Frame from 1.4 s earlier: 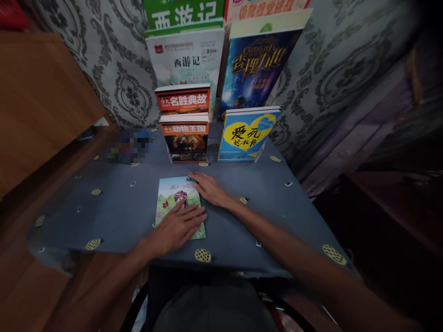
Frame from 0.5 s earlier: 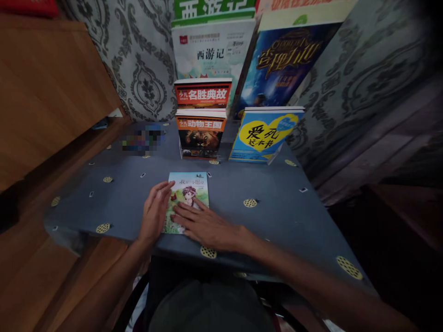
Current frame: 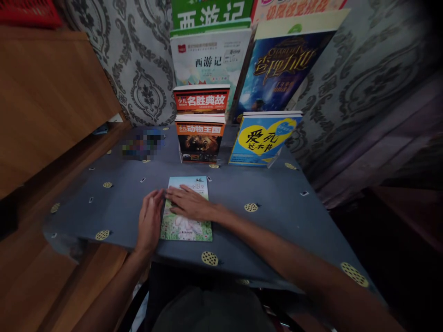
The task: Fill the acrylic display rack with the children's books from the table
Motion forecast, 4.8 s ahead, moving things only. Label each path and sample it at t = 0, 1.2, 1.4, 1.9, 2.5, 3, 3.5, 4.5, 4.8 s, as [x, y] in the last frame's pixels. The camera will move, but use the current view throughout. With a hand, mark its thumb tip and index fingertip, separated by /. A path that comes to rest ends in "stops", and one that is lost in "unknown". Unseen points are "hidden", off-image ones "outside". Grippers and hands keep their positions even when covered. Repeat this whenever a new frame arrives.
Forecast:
light blue book with a girl on the cover: [187, 207] [187, 208] [188, 207] [192, 193] [197, 190] [201, 186] [199, 188] [235, 106] [257, 68]
left hand: [152, 197]/[158, 192] [178, 198]/[175, 196] [183, 201]/[181, 195] [177, 182]/[176, 181] [170, 183]/[179, 192] [186, 190]/[188, 193] [183, 194]/[185, 195] [207, 126]/[199, 141] [218, 104]/[212, 120]
right hand: [171, 209]/[165, 195] [190, 232]/[183, 207] [191, 216]/[191, 192] [208, 200]/[209, 181] [217, 198]/[215, 195] [215, 194]/[211, 190] [220, 191]/[214, 193] [252, 110]/[242, 97] [272, 74]/[259, 65]

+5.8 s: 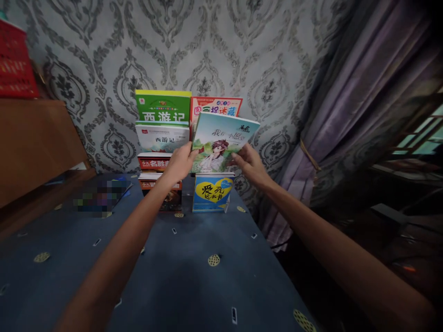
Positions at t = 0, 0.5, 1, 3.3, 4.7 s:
light blue book with a girl on the cover: [221, 145] [220, 148] [216, 156] [215, 166] [215, 165]
left hand: [196, 151]/[198, 153] [196, 154]/[197, 156] [191, 166]/[194, 167] [197, 164]/[196, 164] [111, 207]/[102, 200]
right hand: [230, 154]/[228, 144] [226, 157]/[225, 148] [223, 164]/[222, 156] [229, 164]/[229, 172] [221, 228]/[224, 242]

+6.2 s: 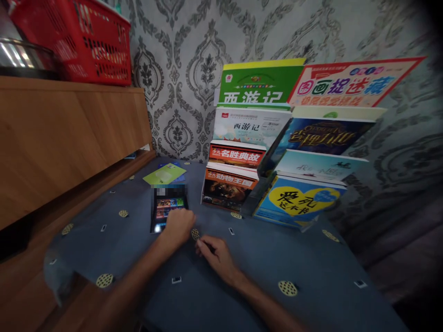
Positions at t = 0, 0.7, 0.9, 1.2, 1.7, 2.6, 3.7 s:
dark blue book with Earth on the cover: [170, 208] [196, 234] [196, 236] [198, 234] [195, 236] [194, 237] [216, 272]
left hand: [198, 218]/[190, 223] [181, 212]/[173, 208] [180, 217]/[177, 214] [182, 221]/[189, 214] [182, 221]/[189, 214] [178, 215]/[182, 209] [182, 237]/[182, 234]
right hand: [197, 239]/[198, 254] [195, 245]/[191, 250] [194, 247]/[188, 246] [188, 245]/[185, 229] [193, 239]/[202, 219] [203, 241]/[210, 223] [230, 263]/[224, 243]

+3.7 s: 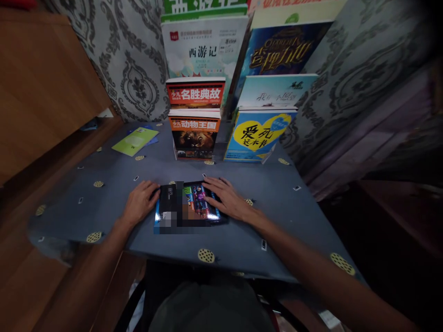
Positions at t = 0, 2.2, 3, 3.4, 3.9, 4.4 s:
dark blue book with Earth on the cover: [188, 204] hidden [162, 198] [169, 204] [174, 200] [178, 198]
right hand: [204, 197]/[199, 185] [183, 213]/[174, 206] [198, 201]/[198, 204] [193, 193]/[200, 197] [199, 187]/[203, 195] [208, 189]/[203, 188]

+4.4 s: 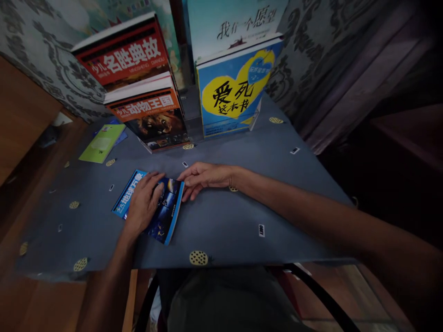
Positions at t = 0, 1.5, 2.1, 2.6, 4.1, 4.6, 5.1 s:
dark blue book with Earth on the cover: [150, 206] [152, 210] [148, 215] [149, 214] [145, 207] stops
left hand: [162, 184]/[165, 174] [160, 187]/[157, 174] [148, 185]/[152, 180] [142, 186]/[149, 180] [170, 229]/[188, 217] [177, 223]/[178, 213] [173, 229]/[184, 216]
right hand: [181, 187]/[177, 186] [180, 198]/[170, 189] [174, 219]/[168, 202] [164, 191]/[162, 188] [150, 171]/[149, 173] stops

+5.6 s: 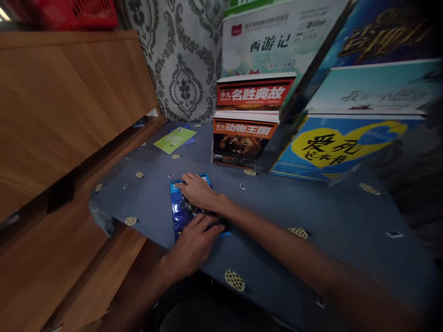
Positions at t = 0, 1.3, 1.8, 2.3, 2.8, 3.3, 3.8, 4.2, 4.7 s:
dark blue book with Earth on the cover: [197, 208] [196, 207] [193, 206] [193, 209] [200, 206] [203, 197] [208, 198] [211, 200] [208, 202]
left hand: [217, 234]/[229, 228] [208, 240]/[235, 239] [189, 225]/[202, 231] [174, 197]/[167, 187] [184, 194]/[186, 193] [174, 181]/[182, 181] [181, 189]/[185, 186] [185, 200]/[185, 195] [185, 209]/[186, 202]
right hand: [184, 187]/[179, 186] [202, 184]/[202, 175] [202, 214]/[208, 195] [201, 218]/[208, 198] [210, 215]/[219, 187] [229, 199]/[223, 191] [234, 202]/[228, 200] [244, 191]/[243, 205] [240, 190]/[227, 184]

